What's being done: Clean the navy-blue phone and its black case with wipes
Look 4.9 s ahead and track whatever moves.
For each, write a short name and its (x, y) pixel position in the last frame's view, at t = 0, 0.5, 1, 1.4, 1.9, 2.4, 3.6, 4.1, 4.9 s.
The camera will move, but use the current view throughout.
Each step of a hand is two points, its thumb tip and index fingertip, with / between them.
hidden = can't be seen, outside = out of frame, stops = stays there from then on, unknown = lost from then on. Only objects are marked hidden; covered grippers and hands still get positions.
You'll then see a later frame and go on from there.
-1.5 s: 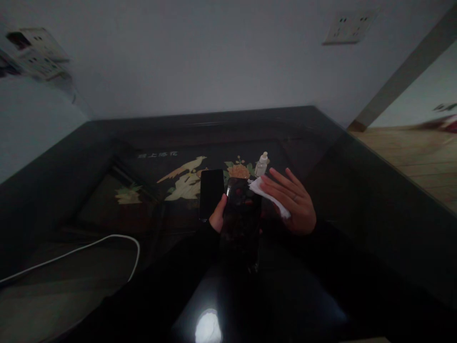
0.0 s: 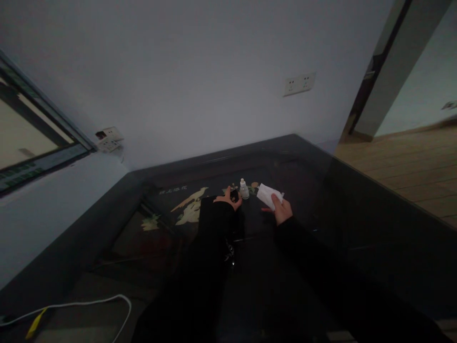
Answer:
black phone case with charm: (236, 213) (236, 210) (227, 199) stops
navy-blue phone: (207, 205) (208, 209) (208, 213) (210, 212) (201, 210) (217, 223) hidden hidden (221, 228)
white wipe: (269, 196) (269, 195) (267, 199) (267, 199) (267, 199) (263, 200) (222, 240) (228, 220) (217, 271)
left hand: (243, 199)/(227, 187) (241, 199)/(226, 188) (215, 215)/(200, 209) (214, 214)/(206, 201) (200, 209)/(206, 203) (209, 223)/(218, 214) unknown
right hand: (271, 193)/(269, 195) (271, 191)/(268, 195) (269, 194)/(267, 198) (268, 195)/(266, 198) (268, 195)/(267, 198) (264, 197)/(263, 199) (232, 245)/(217, 228) (234, 233)/(220, 218) (222, 288)/(206, 267)

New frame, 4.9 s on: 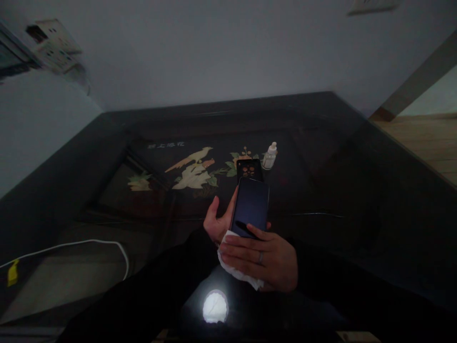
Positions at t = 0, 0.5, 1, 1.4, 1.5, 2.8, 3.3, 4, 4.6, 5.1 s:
navy-blue phone: (250, 214) (247, 214) (249, 215) (250, 212) (251, 214) (239, 210) (239, 209) (246, 225) (243, 213) (245, 220)
white wipe: (239, 264) (274, 269) (251, 225) (243, 256) (242, 249) (256, 241) (253, 263) (268, 204) (250, 243) (254, 220)
left hand: (217, 196)/(243, 190) (219, 195)/(241, 183) (220, 197)/(238, 187) (226, 200)/(239, 191) (225, 199)/(239, 191) (222, 195)/(242, 188) (223, 194)/(244, 190) (230, 199)/(242, 191) (230, 198)/(235, 187) (231, 202)/(237, 186)
right hand: (246, 287)/(222, 257) (285, 288)/(258, 262) (260, 246)/(241, 223) (256, 264)/(234, 240) (255, 257)/(234, 234) (270, 264)/(246, 235) (271, 269)/(243, 247) (270, 228)/(253, 207) (262, 260)/(241, 235) (263, 236)/(245, 214)

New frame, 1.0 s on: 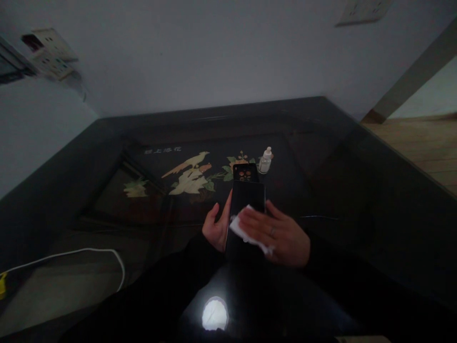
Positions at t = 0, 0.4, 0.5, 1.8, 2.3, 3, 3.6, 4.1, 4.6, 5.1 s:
navy-blue phone: (246, 219) (247, 217) (248, 218) (236, 214) (236, 213) (244, 230) (241, 217) (243, 225) (235, 214) (234, 215)
white wipe: (248, 230) (240, 262) (239, 255) (253, 246) (250, 269) (264, 209) (247, 248) (251, 224) (254, 231) (254, 235)
left hand: (217, 202)/(235, 191) (223, 205)/(236, 195) (222, 204)/(236, 195) (219, 200)/(239, 193) (220, 199)/(241, 194) (227, 204)/(239, 195) (226, 203)/(232, 191) (228, 207)/(234, 190) (221, 196)/(239, 192) (220, 198)/(236, 193)
right hand: (257, 251)/(238, 228) (254, 270)/(231, 246) (253, 262)/(232, 239) (267, 269)/(243, 241) (268, 274)/(240, 253) (266, 232)/(250, 212) (260, 265)/(238, 241) (260, 240)/(242, 219) (263, 249)/(243, 226) (262, 251)/(243, 231)

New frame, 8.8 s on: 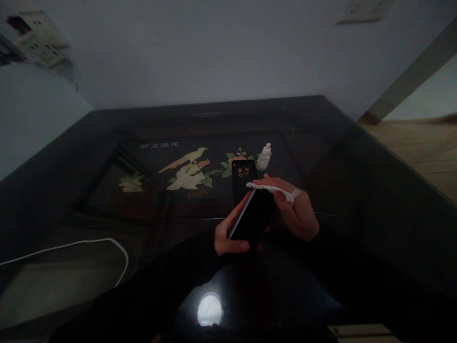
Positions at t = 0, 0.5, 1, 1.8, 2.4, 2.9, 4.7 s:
navy-blue phone: (251, 218) (239, 215) (237, 219) (234, 225) (236, 235) (237, 234) (240, 218)
white wipe: (272, 191) (279, 183) (272, 188) (277, 183) (267, 192) (268, 197) (233, 220)
left hand: (250, 246)/(248, 196) (230, 211)/(230, 186) unknown
right hand: (275, 194)/(253, 186) (286, 178)/(275, 187) (279, 183)/(269, 193) (281, 183)/(267, 185) (270, 196)/(251, 187) (275, 202)/(252, 194) (236, 230)/(223, 208)

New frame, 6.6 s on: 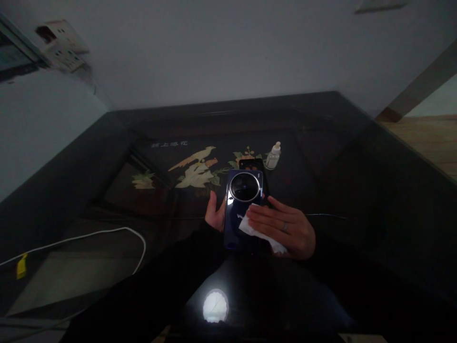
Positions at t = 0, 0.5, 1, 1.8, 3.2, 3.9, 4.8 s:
navy-blue phone: (243, 210) (241, 210) (241, 209) (240, 207) (240, 209) (245, 212) (252, 222)
white wipe: (259, 230) (250, 232) (237, 255) (252, 225) (260, 215) (275, 198) (304, 178)
right hand: (266, 260)/(247, 229) (253, 253)/(238, 225) (246, 269)/(227, 240) (260, 247)/(244, 221) (263, 232)/(251, 207) (280, 209)/(266, 187) (308, 187)/(290, 172)

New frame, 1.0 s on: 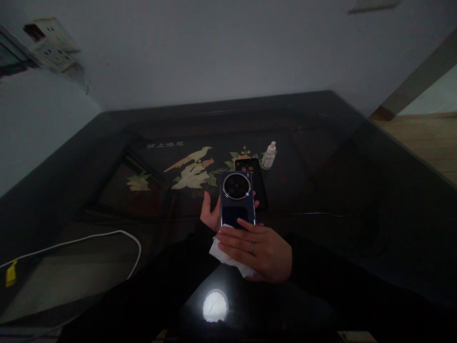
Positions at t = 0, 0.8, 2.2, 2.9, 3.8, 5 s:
navy-blue phone: (235, 210) (235, 208) (235, 210) (239, 213) (245, 223) hidden
white wipe: (231, 256) (246, 226) (253, 216) (267, 199) (297, 179) (249, 210)
right hand: (240, 270)/(221, 242) (254, 248)/(237, 222) (256, 234)/(244, 209) (273, 210)/(259, 189) (300, 188)/(283, 173) (255, 233)/(243, 202)

